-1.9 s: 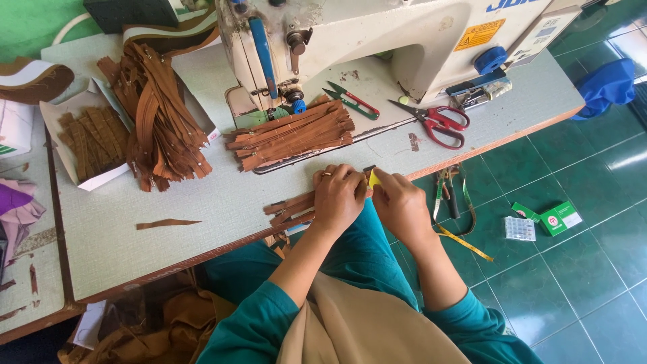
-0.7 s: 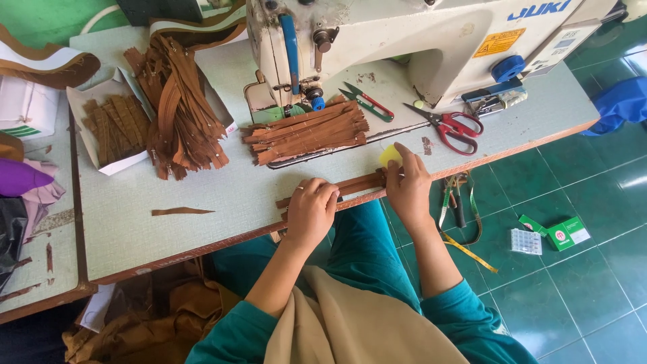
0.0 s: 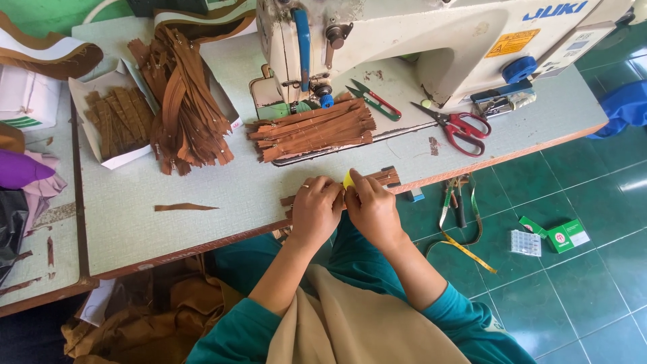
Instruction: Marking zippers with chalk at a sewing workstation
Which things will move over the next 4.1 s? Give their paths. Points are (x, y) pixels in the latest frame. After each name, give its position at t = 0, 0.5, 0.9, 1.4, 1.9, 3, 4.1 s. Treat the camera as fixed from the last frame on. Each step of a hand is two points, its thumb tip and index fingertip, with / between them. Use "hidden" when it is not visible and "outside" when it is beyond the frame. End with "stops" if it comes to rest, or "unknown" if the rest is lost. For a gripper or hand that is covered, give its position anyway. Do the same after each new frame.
yellow tailor's chalk: (348, 180) (359, 184) (352, 188) (365, 175) (363, 161) (342, 191) (350, 166)
left hand: (344, 191)/(342, 190) (343, 190)/(342, 190) (344, 191)/(343, 189) (343, 191)/(342, 189) (327, 196)/(328, 195) (324, 200)/(330, 194) (290, 193)/(298, 187)
right hand: (352, 186)/(351, 172) (361, 191)/(362, 176) (355, 195)/(355, 180) (367, 182)/(370, 164) (365, 168)/(368, 151) (345, 196)/(344, 181) (348, 172)/(353, 155)

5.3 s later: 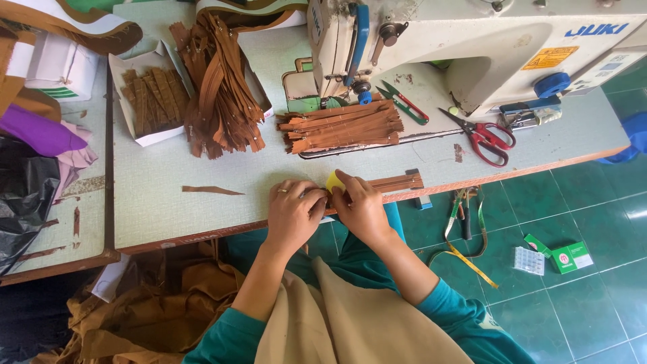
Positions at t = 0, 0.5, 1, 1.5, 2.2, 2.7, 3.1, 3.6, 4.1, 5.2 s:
yellow tailor's chalk: (335, 182) (337, 198) (430, 158) (451, 165) (414, 143) (411, 140) (439, 145) (426, 170) (435, 170) (442, 167)
brown zipper: (366, 188) (362, 190) (376, 178) (361, 177) (369, 185) (368, 192) (369, 190) (373, 188) (370, 191) (362, 192)
left hand: (322, 197)/(324, 196) (322, 197)/(324, 196) (331, 185)/(329, 180) (326, 191)/(322, 190) (328, 201)/(326, 196) (328, 206)/(325, 208) (327, 207)/(324, 197) (367, 221)/(359, 191) (364, 221)/(355, 192) (412, 208)/(412, 185)
right hand: (339, 188)/(337, 173) (343, 204)/(340, 188) (432, 165)/(446, 149) (449, 170)/(467, 153) (416, 151)/(425, 129) (416, 148)/(419, 128) (442, 152)/(457, 135) (427, 176)/(443, 159) (438, 178)/(454, 162) (444, 175)/(460, 155)

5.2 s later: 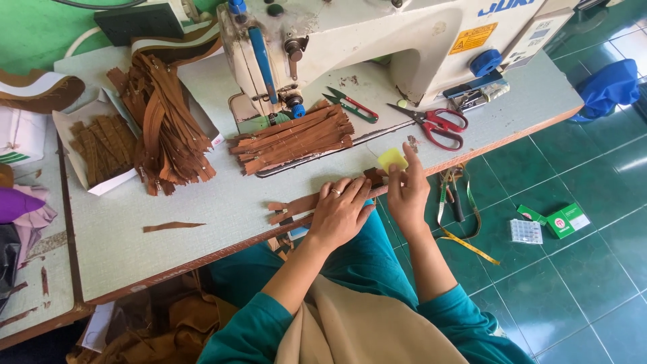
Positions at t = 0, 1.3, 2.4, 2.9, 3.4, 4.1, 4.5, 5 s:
yellow tailor's chalk: (391, 160) (368, 167) (383, 164) (381, 165) (378, 164) (334, 186) (337, 183) (334, 194)
left hand: (372, 205)/(369, 182) (368, 206)/(368, 185) (368, 206)/(369, 186) (340, 215)/(335, 198) (331, 216)/(331, 199) stops
right hand: (395, 167)/(405, 146) (372, 173)/(369, 158) (389, 169)/(387, 153) (386, 171)/(388, 155) (381, 169)/(381, 151) (337, 192)/(334, 175) (341, 188)/(339, 173) (339, 200)/(336, 185)

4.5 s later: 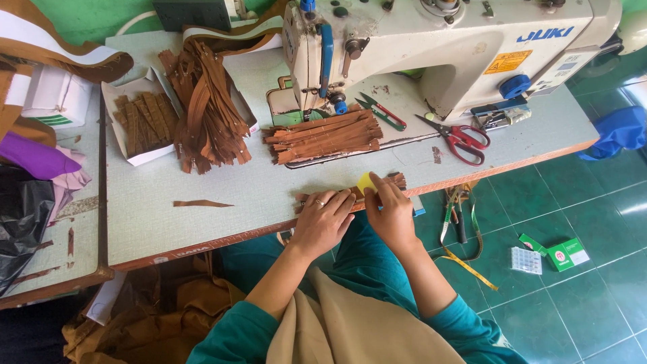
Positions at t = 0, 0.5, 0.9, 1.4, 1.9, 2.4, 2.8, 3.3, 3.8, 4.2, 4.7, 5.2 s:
yellow tailor's chalk: (366, 183) (362, 194) (360, 185) (355, 181) (373, 172) (356, 180) (349, 189) (353, 185) (350, 196) (361, 179) (360, 175) (357, 173)
left hand: (353, 214)/(354, 199) (353, 214)/(354, 200) (352, 215)/(355, 200) (353, 216)/(354, 201) (345, 218)/(342, 203) (343, 219)/(342, 203) (343, 218)/(342, 203) (342, 219)/(343, 203) (343, 220)/(343, 205) (344, 221)/(342, 205) (294, 207)/(300, 197) (314, 204)/(314, 202)
right hand: (369, 188)/(369, 174) (365, 199)/(364, 185) (363, 191)/(361, 176) (358, 187)/(357, 173) (375, 178)/(378, 161) (358, 185)/(358, 169) (352, 192)/(348, 178) (358, 191)/(358, 175) (353, 201)/(351, 187) (364, 184)/(364, 169) (360, 180)/(362, 164) (359, 178)/(361, 162)

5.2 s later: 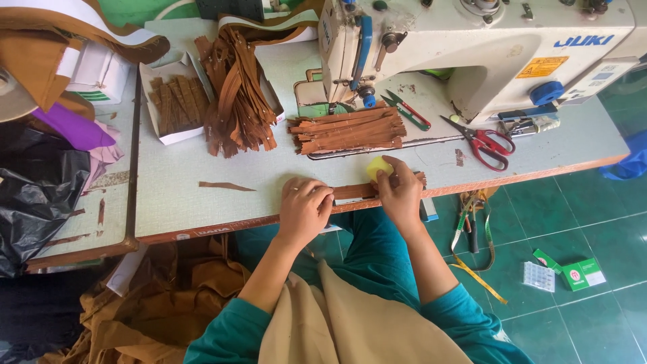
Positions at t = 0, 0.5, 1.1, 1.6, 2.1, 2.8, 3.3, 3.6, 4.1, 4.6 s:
yellow tailor's chalk: (378, 168) (342, 184) (343, 191) (393, 168) (413, 163) (412, 164) (387, 164) (364, 163) (386, 163) (421, 191)
brown zipper: (362, 190) (370, 187) (369, 187) (359, 186) (364, 157) stops
brown zipper: hidden hidden hidden hidden hidden (232, 90) (278, 147) (322, 180) (355, 188) (367, 189)
left hand: (333, 195)/(333, 193) (331, 195)/(332, 194) (330, 194)/(332, 194) (331, 188)/(332, 186) (310, 142)/(309, 134) (229, 114)/(212, 88) (299, 177)/(301, 163) (364, 207)/(357, 183) (322, 202)/(314, 181) (335, 206)/(332, 191)
right hand: (379, 173)/(383, 157) (346, 188)/(344, 175) (348, 196)/(347, 183) (391, 174)/(395, 159) (414, 167)/(423, 154) (414, 169)/(423, 156) (389, 167)/(383, 167) (364, 172)/(375, 177) (391, 169)/(400, 171) (420, 192)/(424, 190)

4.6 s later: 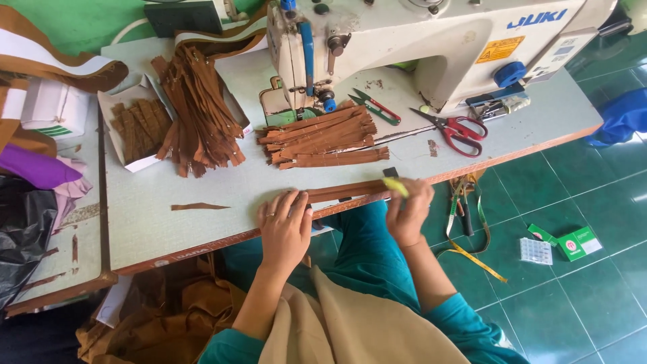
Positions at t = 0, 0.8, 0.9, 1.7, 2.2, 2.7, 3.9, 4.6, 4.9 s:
yellow tailor's chalk: (395, 186) (389, 184) (390, 183) (418, 166) (393, 171) (395, 167) (401, 158) (379, 171) (356, 186)
left hand: (311, 212)/(307, 196) (318, 219)/(312, 202) (319, 219)/(312, 201) (388, 203)/(385, 182) (387, 204)/(386, 183) (385, 203)/(385, 184) (369, 201)/(369, 190) (344, 207)/(348, 195) (344, 207)/(348, 194)
right hand: (394, 188)/(398, 186) (390, 187)/(393, 187) (391, 188)/(393, 187) (421, 171)/(423, 176) (396, 178)/(397, 162) (399, 174)/(399, 161) (404, 162)/(409, 149) (382, 177)/(386, 164) (358, 191)/(358, 179)

